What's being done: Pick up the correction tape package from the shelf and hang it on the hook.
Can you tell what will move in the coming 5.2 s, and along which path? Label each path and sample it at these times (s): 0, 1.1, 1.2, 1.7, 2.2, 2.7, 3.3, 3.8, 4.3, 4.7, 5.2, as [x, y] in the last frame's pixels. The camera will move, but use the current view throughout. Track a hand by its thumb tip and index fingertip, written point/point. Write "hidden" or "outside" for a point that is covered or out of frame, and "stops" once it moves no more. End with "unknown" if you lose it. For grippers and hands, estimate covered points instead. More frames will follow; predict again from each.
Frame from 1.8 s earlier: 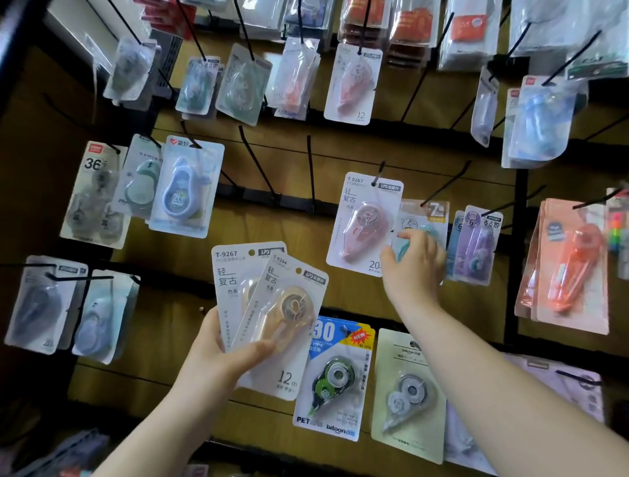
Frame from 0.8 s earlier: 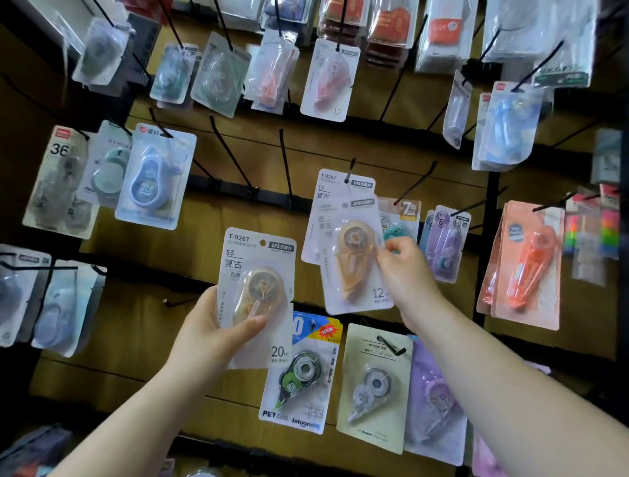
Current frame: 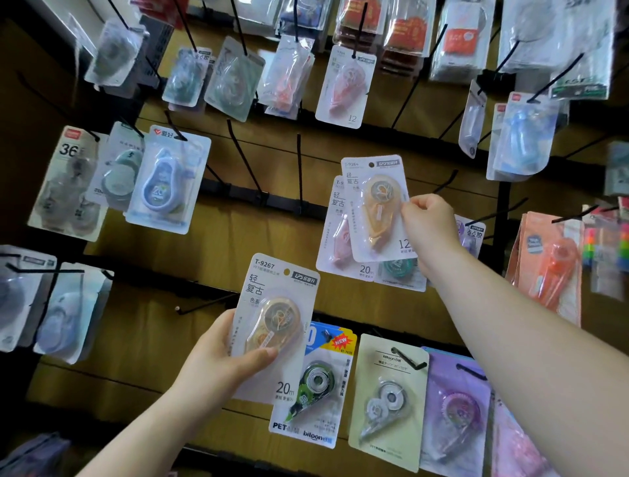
beige correction tape pack, 12 m: [378, 208] [354, 227] [354, 226] [367, 197] hidden hidden hidden hidden hidden hidden hidden
beige correction tape pack, 20 m: [273, 328] [271, 333] [271, 327] [344, 268] [377, 217] [366, 227] [353, 227] [356, 229] [356, 229] hidden hidden
left hand: [281, 343]/[268, 314] [284, 350]/[272, 319] [289, 341]/[270, 311] [315, 301]/[310, 292] [283, 337]/[279, 309] [281, 343]/[276, 310] [274, 348]/[272, 316] [258, 383]/[259, 337] outside outside outside
right hand: [405, 204]/[397, 198] [363, 243]/[370, 226] [340, 258]/[340, 241] [363, 247]/[354, 264] [406, 202]/[398, 218] [391, 215]/[378, 227] [378, 246]/[369, 256] [378, 321]/[375, 335] outside outside outside

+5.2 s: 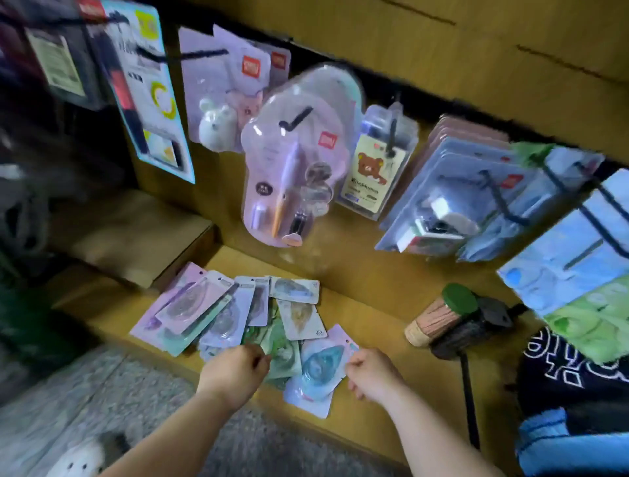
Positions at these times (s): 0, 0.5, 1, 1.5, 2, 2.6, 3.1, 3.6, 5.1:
blue correction tape pack: [325, 362] [322, 364] [328, 369] [325, 373] [323, 379] [376, 391] [421, 396] outside hidden
pink correction tape pack: [309, 395] [308, 402] [307, 408] [298, 416] [295, 423] [347, 439] [374, 451] [402, 470] hidden
green panda correction tape pack: [282, 352] [281, 346] [290, 359] [289, 365] [286, 367] [338, 385] [357, 377] [277, 339] hidden
left hand: [267, 347]/[256, 370] [280, 355]/[278, 327] [287, 362]/[290, 342] [277, 369]/[289, 354] [282, 366]/[261, 371] [336, 401]/[331, 401] [367, 427]/[368, 396] [292, 420]/[291, 364] unknown
right hand: [350, 364]/[349, 374] [330, 360]/[339, 368] [314, 361]/[321, 371] [308, 369]/[319, 372] [306, 375]/[314, 375] [363, 398]/[367, 390] [397, 395]/[402, 381] [486, 409]/[499, 378] unknown

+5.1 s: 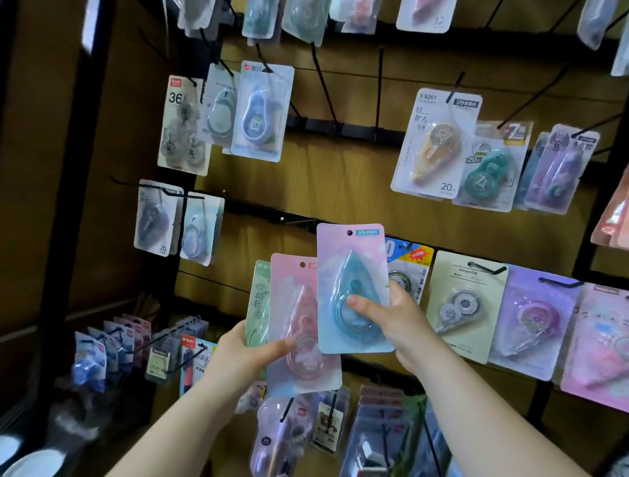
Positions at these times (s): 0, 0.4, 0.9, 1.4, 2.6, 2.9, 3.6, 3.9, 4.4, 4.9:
blue correction tape pack: [354, 288] [349, 284] [340, 276] [317, 290] [317, 290] [317, 290] [317, 290] [317, 290] hidden hidden
pink correction tape pack: [301, 327] [286, 327] [252, 331] [265, 330] [357, 285] [360, 287] [354, 282] [354, 274] [342, 261] [342, 261]
green panda correction tape pack: [260, 310] [243, 313] [207, 320] [219, 324] [246, 330] [247, 332] [249, 333] [246, 329] [275, 315] [280, 265]
left hand: [298, 345]/[285, 324] [285, 338]/[268, 324] [249, 344]/[232, 327] [262, 346]/[248, 327] [254, 342]/[254, 334] [255, 343]/[257, 335] [256, 343]/[257, 335] [253, 342]/[257, 334] [289, 329]/[280, 316] [273, 284]/[260, 283]
right hand: [343, 292]/[352, 277] [339, 288]/[347, 273] [332, 279]/[352, 275] [314, 318]/[311, 325] [382, 285]/[376, 298] [386, 284]/[382, 295] [372, 284]/[375, 305] [365, 280]/[370, 295] [315, 301]/[310, 309] [308, 257]/[303, 264]

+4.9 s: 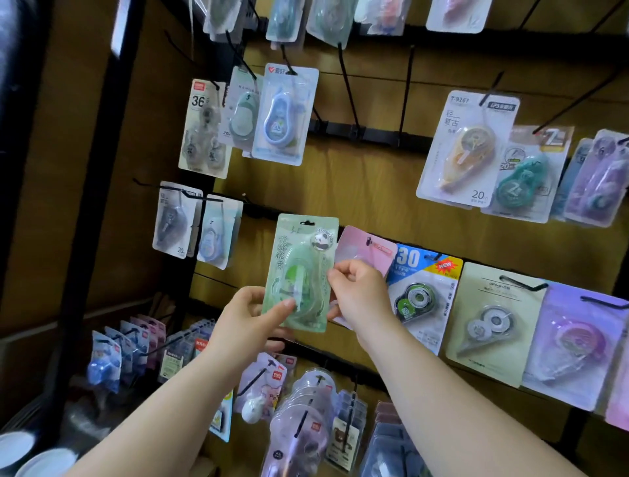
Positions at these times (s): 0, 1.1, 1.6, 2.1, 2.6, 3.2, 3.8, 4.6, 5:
green panda correction tape pack: [301, 272] [293, 273] [309, 267] [310, 259] stops
left hand: [292, 293]/[279, 291] [283, 292]/[273, 282] [295, 281]/[286, 284] [294, 303]/[286, 301] outside outside outside outside outside
right hand: [330, 265]/[324, 272] [322, 270]/[315, 272] [332, 266]/[322, 268] [324, 302]/[324, 291] [310, 456]/[303, 474] outside outside outside outside

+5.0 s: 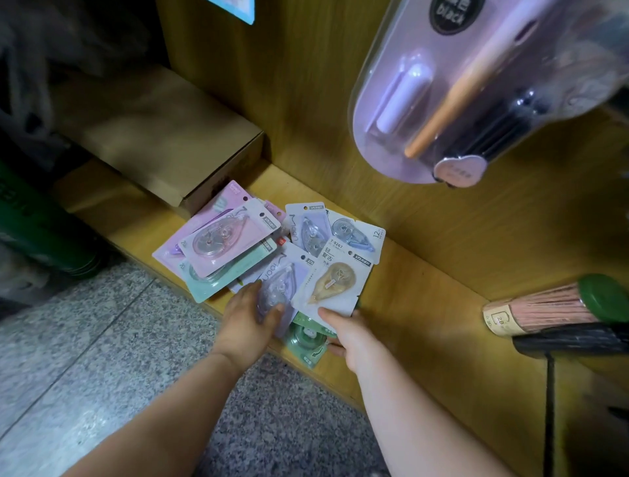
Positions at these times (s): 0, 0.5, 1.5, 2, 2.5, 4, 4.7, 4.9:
beige correction tape pack, 20 m: [333, 283] [337, 293] [462, 323] hidden hidden hidden hidden hidden
lavender Moon correction tape pack: [278, 288] [294, 311] [381, 395] hidden hidden hidden hidden hidden
green panda correction tape pack: hidden [325, 344] [362, 265] hidden hidden hidden hidden hidden
left hand: [282, 302]/[261, 278] [301, 301]/[297, 303] [371, 377]/[407, 357] unknown
right hand: [317, 306]/[330, 305] [318, 323]/[326, 313] [412, 382]/[405, 355] unknown

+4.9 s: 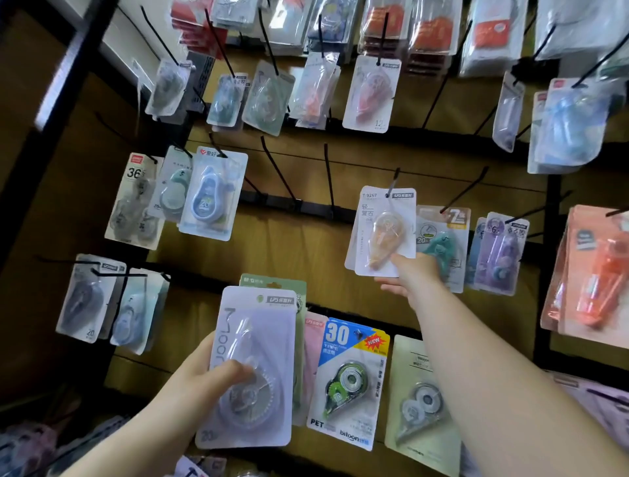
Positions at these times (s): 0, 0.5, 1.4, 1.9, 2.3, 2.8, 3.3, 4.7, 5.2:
lavender Moon correction tape pack: [248, 367] [257, 361] [205, 400] [198, 383] [160, 311] [159, 318] [173, 320] stops
green panda correction tape pack: [275, 284] [273, 283] [153, 384] [98, 420] outside outside outside [204, 365] [200, 366]
left hand: [264, 368]/[260, 335] [258, 371]/[263, 336] [186, 399]/[201, 379] [98, 419]/[112, 415] outside/[3, 422] outside outside [172, 396]/[155, 369] [166, 387]/[142, 353]
right hand: [389, 257]/[391, 256] [387, 257]/[409, 236] [218, 415]/[225, 394] [209, 400]/[216, 385] [168, 324]/[177, 316] [163, 333]/[173, 324] [173, 327]/[186, 323] [235, 323]/[228, 326] [235, 323]/[230, 325]

